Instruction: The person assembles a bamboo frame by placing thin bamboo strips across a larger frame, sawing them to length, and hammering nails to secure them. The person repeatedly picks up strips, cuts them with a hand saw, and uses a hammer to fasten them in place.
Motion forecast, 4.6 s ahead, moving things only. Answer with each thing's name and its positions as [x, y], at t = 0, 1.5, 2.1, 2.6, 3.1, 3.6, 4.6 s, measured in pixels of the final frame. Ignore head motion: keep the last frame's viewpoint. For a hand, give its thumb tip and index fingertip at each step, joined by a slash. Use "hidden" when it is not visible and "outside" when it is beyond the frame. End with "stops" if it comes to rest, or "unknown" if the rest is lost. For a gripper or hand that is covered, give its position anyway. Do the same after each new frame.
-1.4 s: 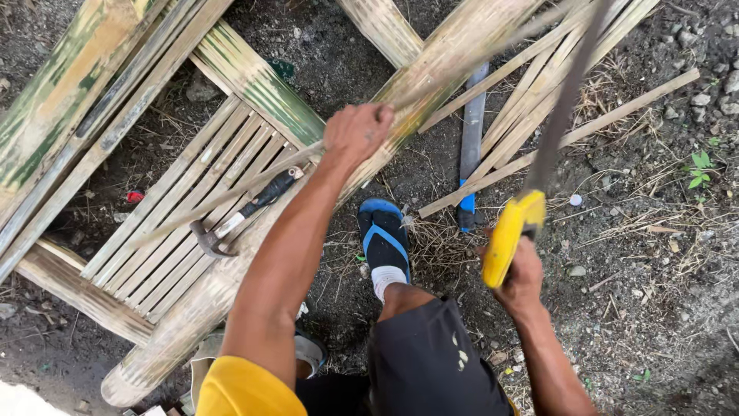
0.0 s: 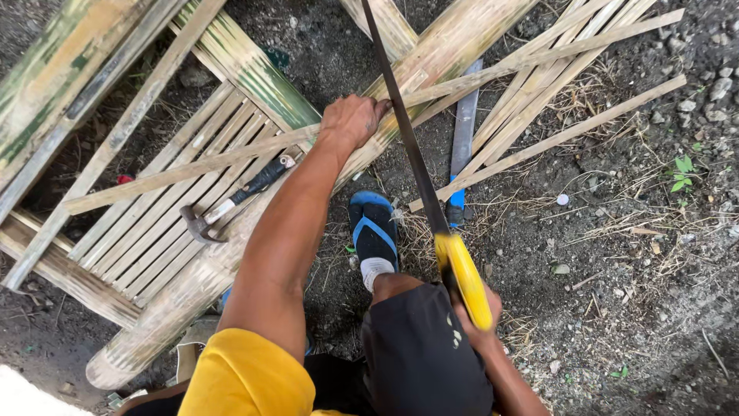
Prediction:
yellow-handled hand saw: [430, 202] [415, 153] [456, 82] [390, 12] [391, 20] stops
claw hammer: [231, 203] [231, 203] [231, 203] [231, 203] [231, 203] [231, 203] [253, 207]
thin pale bamboo strip: [225, 159] [220, 164] [116, 207] [151, 174] [146, 164] [160, 160] [139, 171]
left hand: [386, 102]/[375, 115] [391, 105]/[374, 118] [232, 121]/[228, 100] [215, 104]/[189, 72] [90, 202]/[88, 195] [144, 305]/[134, 300] [232, 346]/[231, 350]
right hand: [449, 280]/[452, 266] [427, 234]/[428, 231] [427, 160]/[444, 153] [303, 99]/[294, 64] [225, 67]/[211, 59] [248, 73]/[236, 67] [270, 211]/[266, 194]

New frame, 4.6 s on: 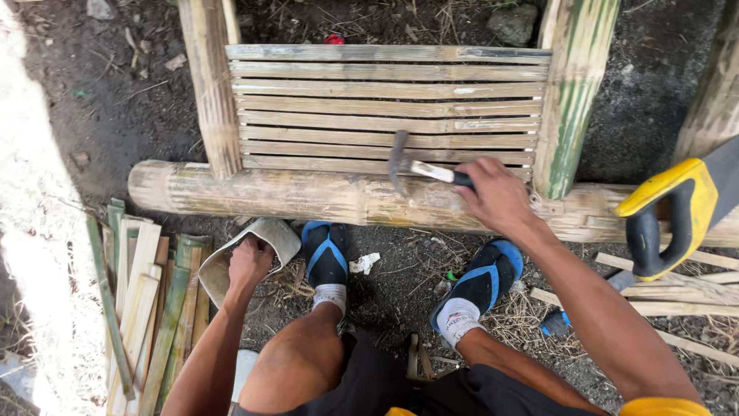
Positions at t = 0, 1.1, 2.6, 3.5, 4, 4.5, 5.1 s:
claw hammer: [445, 174] [606, 114] [562, 93] [443, 100] [312, 87] [276, 80] [297, 60]
thin pale bamboo strip: [389, 53] [381, 62] [387, 53] [387, 53] [406, 50] [416, 56] [438, 58]
left hand: [267, 246]/[259, 246] [547, 59]/[546, 52] [278, 254]/[288, 242] [279, 247]/[273, 245] [228, 57]/[221, 54] [238, 64]/[230, 55] [320, 59]/[315, 53]
right hand: [457, 190]/[462, 173] [599, 149]/[617, 129] [554, 125]/[549, 126] [452, 127]/[452, 129] [317, 113]/[323, 107] [289, 102]/[288, 92] [298, 87]/[305, 84]

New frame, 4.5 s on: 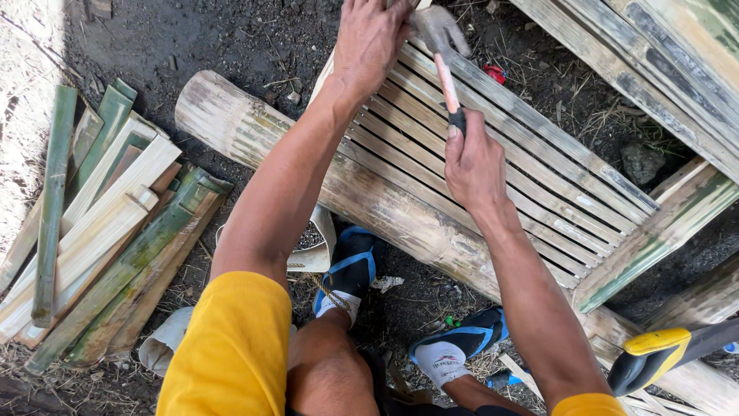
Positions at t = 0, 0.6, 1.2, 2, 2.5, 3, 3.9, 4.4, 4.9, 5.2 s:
claw hammer: [448, 89] [508, 106] [472, 79] [508, 166] [533, 254] [544, 259] [534, 253] [536, 253] [541, 254] [545, 256]
thin pale bamboo strip: [531, 119] [533, 123] [523, 126] [523, 117] [558, 149] stops
thin blue-grey bamboo strip: [658, 44] [658, 44] [658, 44] [658, 44] [658, 44] [658, 44] [658, 44] [658, 44] [692, 92] [655, 77]
long weathered bamboo strip: [629, 84] [629, 84] [629, 84] [629, 84] [666, 127] [653, 186] [706, 221] stops
long tan bamboo strip: hidden hidden hidden hidden hidden hidden [637, 133] [644, 113] [655, 120] [655, 120]
left hand: [407, 29]/[407, 13] [496, 93]/[486, 76] [480, 91]/[481, 75] [482, 89]/[481, 77] [614, 128]/[650, 113] [630, 140]/[644, 116] [610, 146]/[643, 124] [616, 116]/[645, 98] [646, 124]/[686, 111] [637, 97]/[658, 77]
right hand: [454, 128]/[459, 116] [500, 141]/[497, 133] [470, 127]/[473, 118] [507, 188]/[519, 175] [517, 266]/[534, 245] [527, 264]/[542, 248] [519, 260]/[530, 248] [521, 260]/[531, 249] [525, 261]/[536, 249] [528, 262]/[538, 251]

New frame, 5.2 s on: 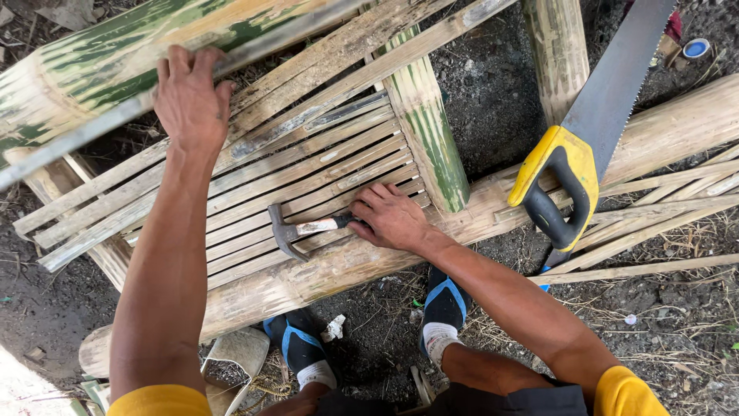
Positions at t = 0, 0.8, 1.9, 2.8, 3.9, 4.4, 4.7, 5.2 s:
yellow-handled hand saw: [595, 119] [595, 119] [595, 119] [595, 119] [545, 263] [532, 303] [530, 232] [535, 205]
thin blue-grey bamboo strip: [202, 73] [336, 137] [290, 117] [263, 119] [340, 191] [338, 184] [344, 175] [344, 180]
left hand: [228, 82]/[220, 58] [288, 161]/[302, 149] [244, 144]/[233, 115] [377, 91]/[363, 75] [529, 194]/[496, 198] [523, 188]/[484, 197] [520, 189]/[492, 191] [520, 193]/[499, 192]
right hand: [350, 228]/[355, 209] [398, 142]/[390, 133] [463, 53]/[467, 57] [460, 109]/[483, 87] [535, 348]/[544, 340] [521, 379]/[528, 366] [511, 315]/[514, 312] [511, 300]/[512, 301]

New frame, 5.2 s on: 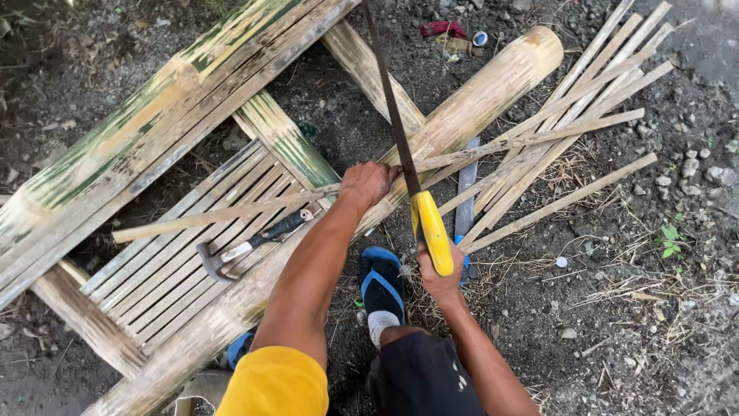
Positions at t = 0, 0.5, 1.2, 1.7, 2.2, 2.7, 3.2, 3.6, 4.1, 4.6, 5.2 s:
yellow-handled hand saw: [410, 173] [413, 171] [416, 186] [421, 204] [469, 187] [441, 134] [433, 134] stops
thin blue-grey bamboo strip: [254, 208] [251, 211] [246, 205] [241, 217] [207, 256] [161, 232] [137, 228] [135, 232] [127, 232] [128, 232] [136, 227]
left hand: [397, 169]/[390, 177] [402, 170]/[391, 180] [401, 169]/[398, 176] [403, 167]/[391, 178] [325, 179]/[324, 168] [250, 173]/[243, 144] [203, 185]/[186, 160] [98, 263]/[99, 260] [93, 256]/[101, 263] [98, 257]/[103, 262] [120, 363]/[115, 361]
right hand: [426, 255]/[428, 256] [425, 252]/[428, 254] [422, 253]/[423, 252] [428, 270]/[428, 267] [441, 261]/[456, 250] [397, 212]/[405, 177] [235, 150]/[222, 141] [237, 152]/[233, 146] [248, 150]/[243, 147] [247, 150]/[242, 147] [239, 151]/[232, 143]

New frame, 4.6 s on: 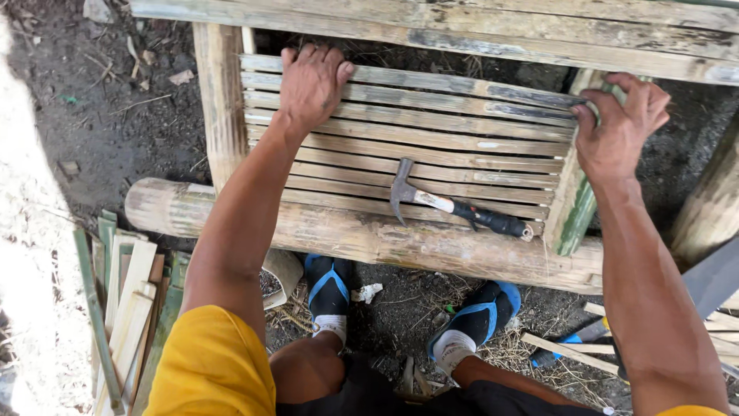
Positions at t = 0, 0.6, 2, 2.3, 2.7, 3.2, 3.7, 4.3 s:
claw hammer: [451, 206] [451, 206] [594, 202] [611, 197] [620, 192] [611, 186] [617, 156] [573, 153]
thin blue-grey bamboo strip: [410, 79] [425, 83] [454, 102] [454, 102] [450, 99] [439, 96] [428, 97] [426, 88]
left hand: [350, 65]/[338, 67] [272, 182]/[266, 174] [349, 234]/[349, 228] [543, 114]/[541, 113] [585, 114]/[587, 104] [560, 102]/[586, 90] [540, 106]/[581, 72] [319, 245]/[322, 238]
right hand: [581, 118]/[583, 112] [584, 118]/[593, 105] [595, 249]/[600, 238] [617, 239]/[613, 235] [634, 233]/[643, 219] [618, 219]/[618, 212] [622, 206]/[622, 203] [579, 195]/[581, 193]

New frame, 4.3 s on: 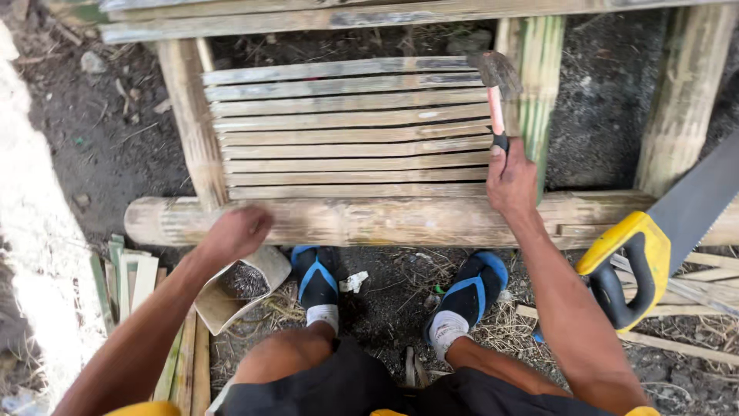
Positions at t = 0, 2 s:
claw hammer: [497, 113] [240, 87]
right hand: [499, 147]/[503, 147] [232, 116]/[242, 113]

